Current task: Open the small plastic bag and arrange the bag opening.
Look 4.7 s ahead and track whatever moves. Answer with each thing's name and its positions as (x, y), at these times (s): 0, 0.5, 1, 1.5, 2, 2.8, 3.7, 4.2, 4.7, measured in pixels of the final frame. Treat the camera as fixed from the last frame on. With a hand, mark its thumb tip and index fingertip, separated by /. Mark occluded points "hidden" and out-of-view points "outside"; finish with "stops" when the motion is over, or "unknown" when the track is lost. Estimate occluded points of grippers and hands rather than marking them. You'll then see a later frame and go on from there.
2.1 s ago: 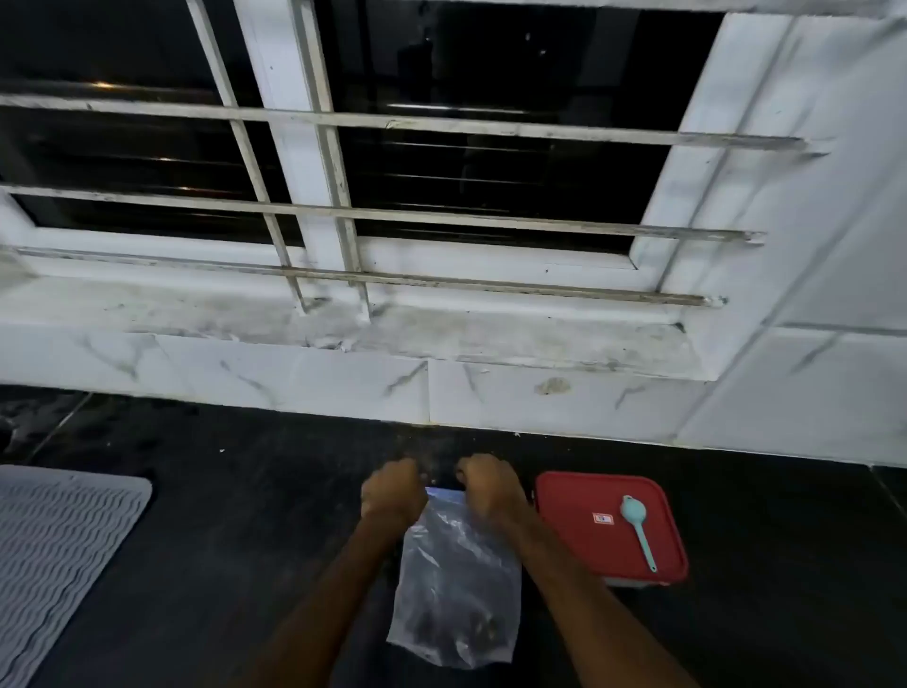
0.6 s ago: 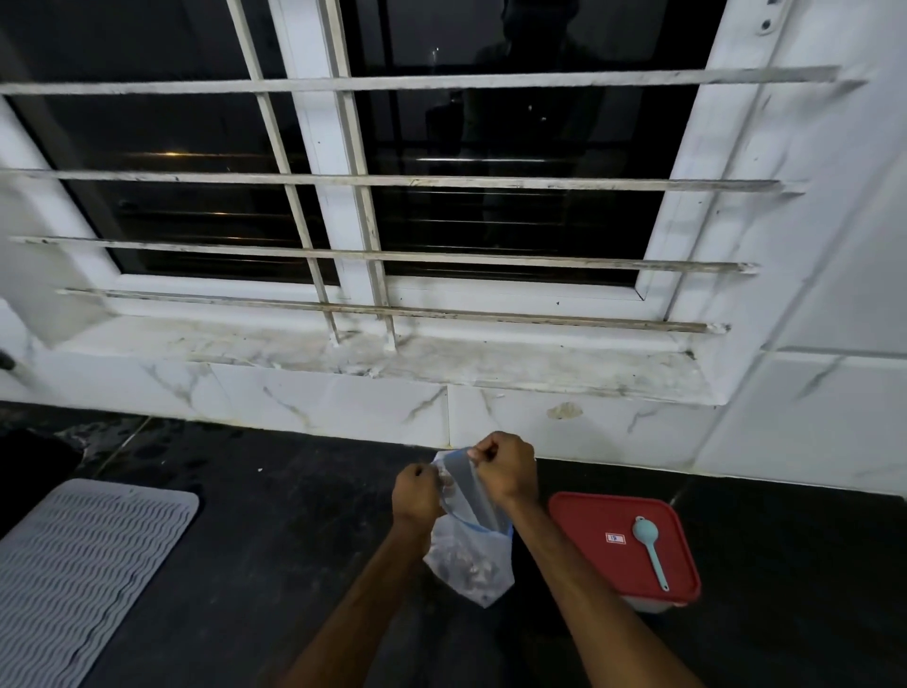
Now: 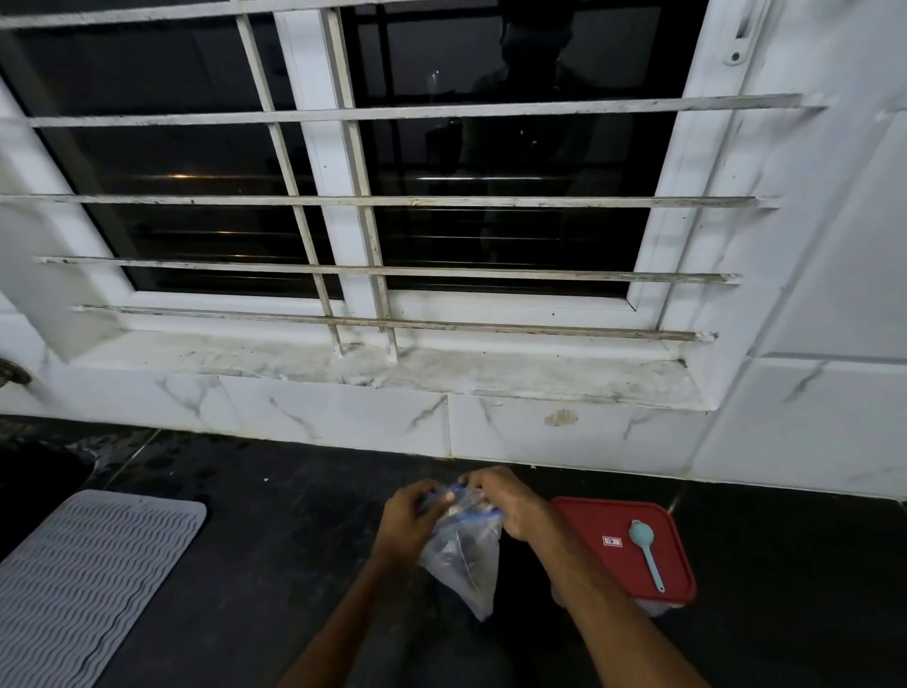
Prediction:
clear zip bag with black granules: (465, 546) (457, 553) (455, 526) (467, 543) (449, 539) (455, 559) (459, 532) (447, 527) (438, 528)
left hand: (452, 499)/(453, 500) (431, 474)/(447, 505) (419, 477)/(432, 498) (447, 483)/(455, 507) (414, 497)/(429, 509) (426, 510)/(441, 515) (445, 503)/(436, 506) (441, 513)/(424, 513) (408, 500)/(416, 502)
right hand: (468, 492)/(457, 492) (451, 499)/(451, 515) (461, 494)/(471, 477) (486, 487)/(468, 502) (453, 522)/(459, 500) (458, 511)/(458, 507) (463, 502)/(461, 491) (469, 492)/(465, 489) (447, 519)/(470, 487)

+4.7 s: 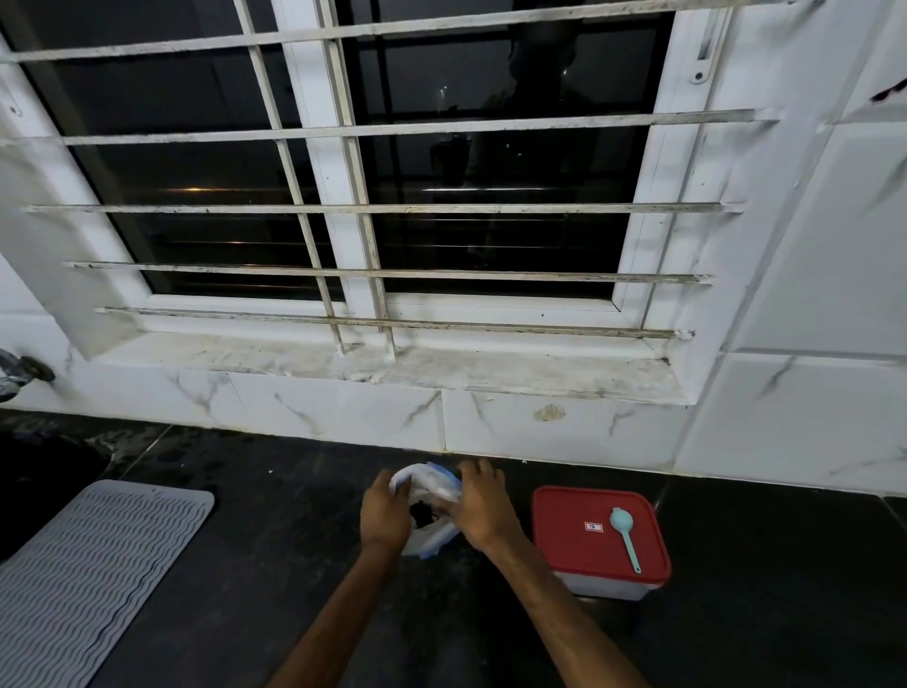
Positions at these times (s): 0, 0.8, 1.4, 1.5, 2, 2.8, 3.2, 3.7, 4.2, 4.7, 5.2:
clear zip bag with black granules: (427, 509) (431, 514) (435, 527) (437, 522) (425, 520) (428, 524) (430, 523) (430, 516) (427, 520) (422, 521) (408, 538)
left hand: (400, 483)/(407, 486) (410, 512)/(406, 499) (416, 493)/(417, 505) (423, 490)/(417, 495) (404, 520)/(425, 518) (423, 503)/(421, 503) (430, 526)/(414, 505) (421, 507)/(410, 499) (429, 530)/(407, 499) (410, 507)/(400, 499) (391, 529)/(375, 516)
right hand: (435, 501)/(458, 473) (449, 508)/(433, 507) (450, 484)/(444, 496) (451, 478)/(440, 490) (444, 498)/(446, 499) (436, 507)/(440, 501) (435, 500)/(446, 493) (448, 490)/(448, 481) (443, 501)/(450, 500) (432, 505)/(439, 484) (424, 526)/(444, 513)

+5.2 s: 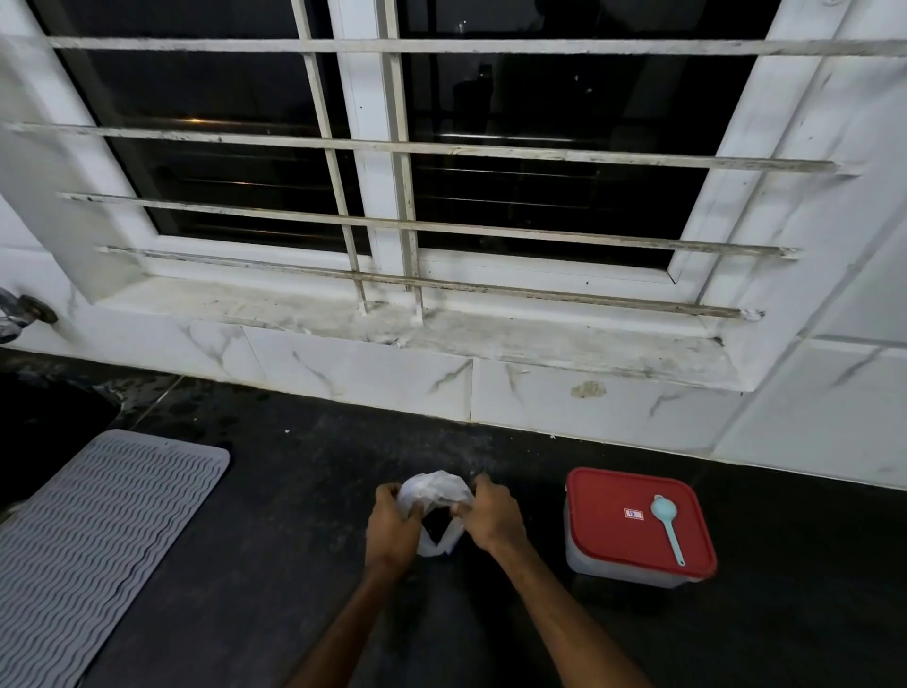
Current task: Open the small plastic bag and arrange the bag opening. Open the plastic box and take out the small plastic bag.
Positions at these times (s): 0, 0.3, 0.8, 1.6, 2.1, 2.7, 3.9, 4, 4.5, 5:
clear zip bag with black granules: (435, 512) (435, 521) (430, 545) stops
light blue plastic spoon: (669, 525) (669, 525) (669, 525) (658, 515) (749, 545) (751, 594) stops
red plastic box lid: (641, 522) (641, 522) (641, 522) (631, 521) (628, 531) (627, 542) (648, 540) (658, 536) (736, 485) (696, 479)
clear plastic box: (636, 549) (636, 549) (636, 549) (625, 546) (621, 558) (614, 567) (611, 555) stops
left hand: (419, 503)/(402, 488) (431, 513)/(407, 473) (428, 559)/(410, 497) (613, 572)/(626, 526) (583, 594)/(601, 578) (589, 611)/(557, 490) (603, 583)/(574, 514) (594, 593)/(567, 518) (588, 609)/(563, 520) (609, 555)/(580, 486)
right hand: (453, 502)/(473, 488) (443, 506)/(467, 482) (469, 523)/(479, 495) (661, 519)/(657, 490) (747, 553)/(750, 537) (634, 527)/(638, 504) (603, 507)/(589, 507) (621, 495)/(602, 490) (794, 439)/(763, 450) (771, 504)/(742, 499)

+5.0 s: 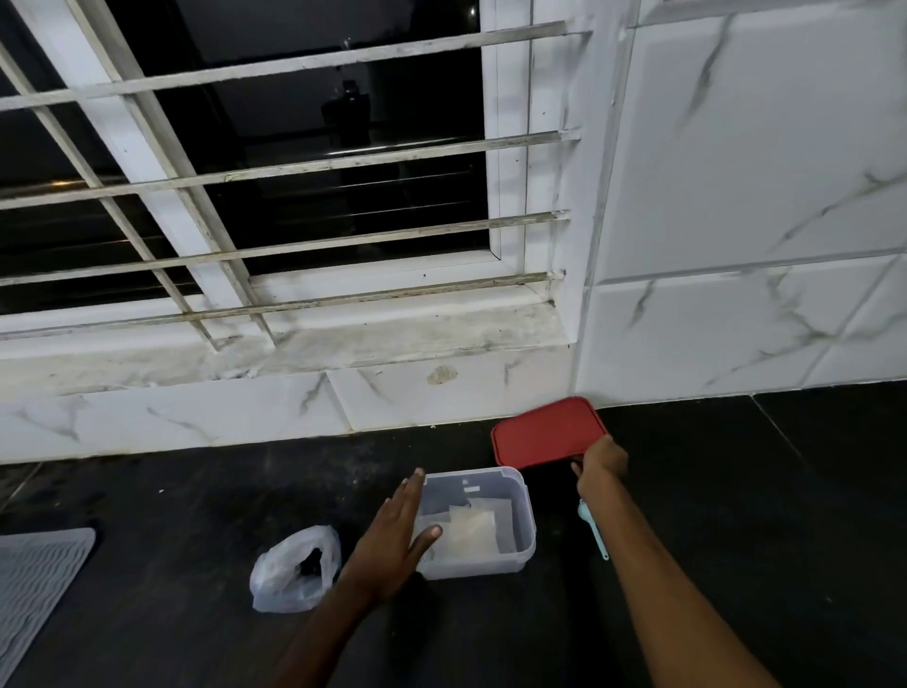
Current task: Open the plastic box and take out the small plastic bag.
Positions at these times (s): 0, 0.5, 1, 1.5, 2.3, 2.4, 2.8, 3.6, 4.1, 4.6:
red plastic box lid: (548, 433) (540, 451) stops
small translucent white sachet: hidden hidden hidden (462, 478) (438, 477) (446, 472) (450, 483) (444, 488) (439, 489) (444, 479)
left hand: (443, 526)/(421, 469) (453, 534)/(427, 477) (450, 530)/(423, 481) (435, 479)/(438, 483) (436, 482)/(441, 480) (443, 486)/(443, 480) (449, 493)/(448, 490) (428, 489)/(447, 500) (423, 484)/(429, 486) (432, 495)/(423, 496)
right hand: (607, 438)/(589, 441) (544, 427)/(547, 417) (466, 528)/(467, 500) (469, 473)/(471, 476) (438, 481)/(441, 486) (445, 478)/(445, 482) (446, 481)/(441, 487) (439, 482)/(436, 488) (437, 485)/(431, 491) (431, 495)/(428, 499)

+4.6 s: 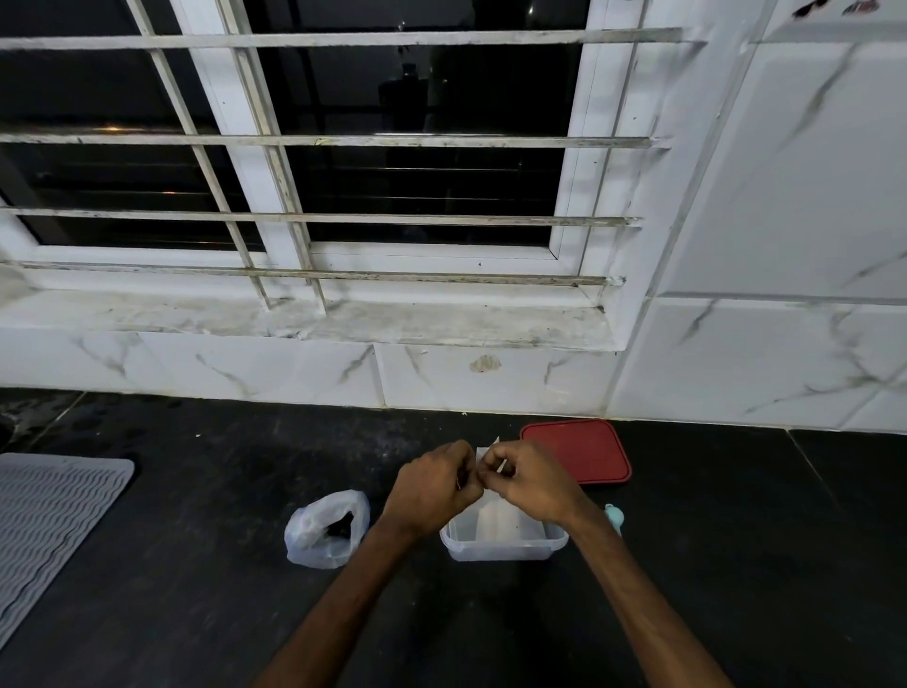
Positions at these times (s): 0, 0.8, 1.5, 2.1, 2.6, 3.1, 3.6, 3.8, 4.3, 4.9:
small translucent white sachet: (492, 461) (480, 468) (455, 451) (466, 453) (473, 448) (464, 452) (475, 449) (470, 460) stops
left hand: (479, 475)/(469, 475) (473, 470)/(475, 470) (462, 452)/(468, 459) (460, 452)/(470, 460) (471, 456)/(474, 462) (459, 456)/(457, 465) (463, 456)/(463, 459) (471, 457)/(474, 444) (518, 505)/(488, 423) (491, 468)/(474, 431)
right hand: (478, 475)/(474, 478) (479, 468)/(479, 475) (464, 465)/(464, 462) (467, 467)/(469, 469) (474, 456)/(476, 466) (487, 457)/(491, 462) (496, 450)/(480, 455) (485, 448)/(479, 446) (478, 479)/(483, 442) (452, 464)/(464, 438)

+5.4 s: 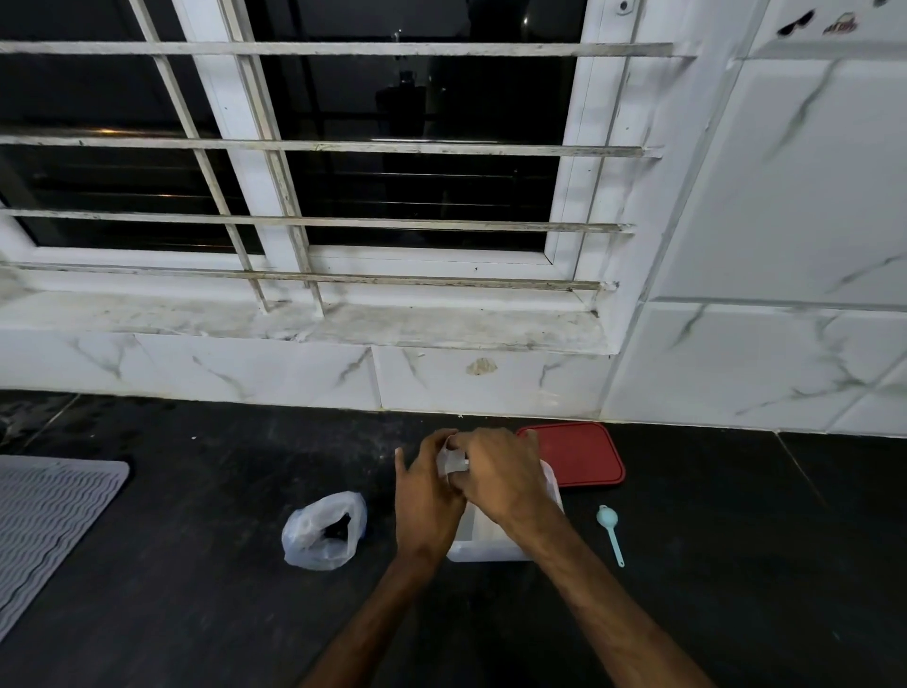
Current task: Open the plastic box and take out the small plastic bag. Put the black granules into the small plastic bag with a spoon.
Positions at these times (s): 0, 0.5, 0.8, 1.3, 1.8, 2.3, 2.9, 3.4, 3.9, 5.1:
light blue plastic spoon: (611, 532) (611, 532) (611, 532) (611, 532) (611, 532) (611, 532) (628, 517) (609, 470) (287, 549) (271, 512)
small translucent white sachet: (453, 462) (436, 470) (430, 471) (428, 470) (417, 507) (449, 576) (457, 577) stops
left hand: (464, 468)/(458, 434) (454, 474)/(447, 451) (451, 470)/(438, 451) (447, 471)/(433, 447) (442, 504)/(417, 486) (490, 573)/(438, 546) (505, 593)/(436, 547) (396, 535)/(359, 513) (312, 528)/(297, 523) (323, 521)/(326, 522)
right hand: (443, 475)/(450, 440) (433, 485)/(440, 459) (421, 487)/(438, 454) (415, 481)/(430, 454) (424, 485)/(420, 485) (566, 484)/(567, 478) (601, 528)/(616, 513) (572, 448)/(559, 437) (335, 539)/(344, 531) (353, 526)/(349, 542)

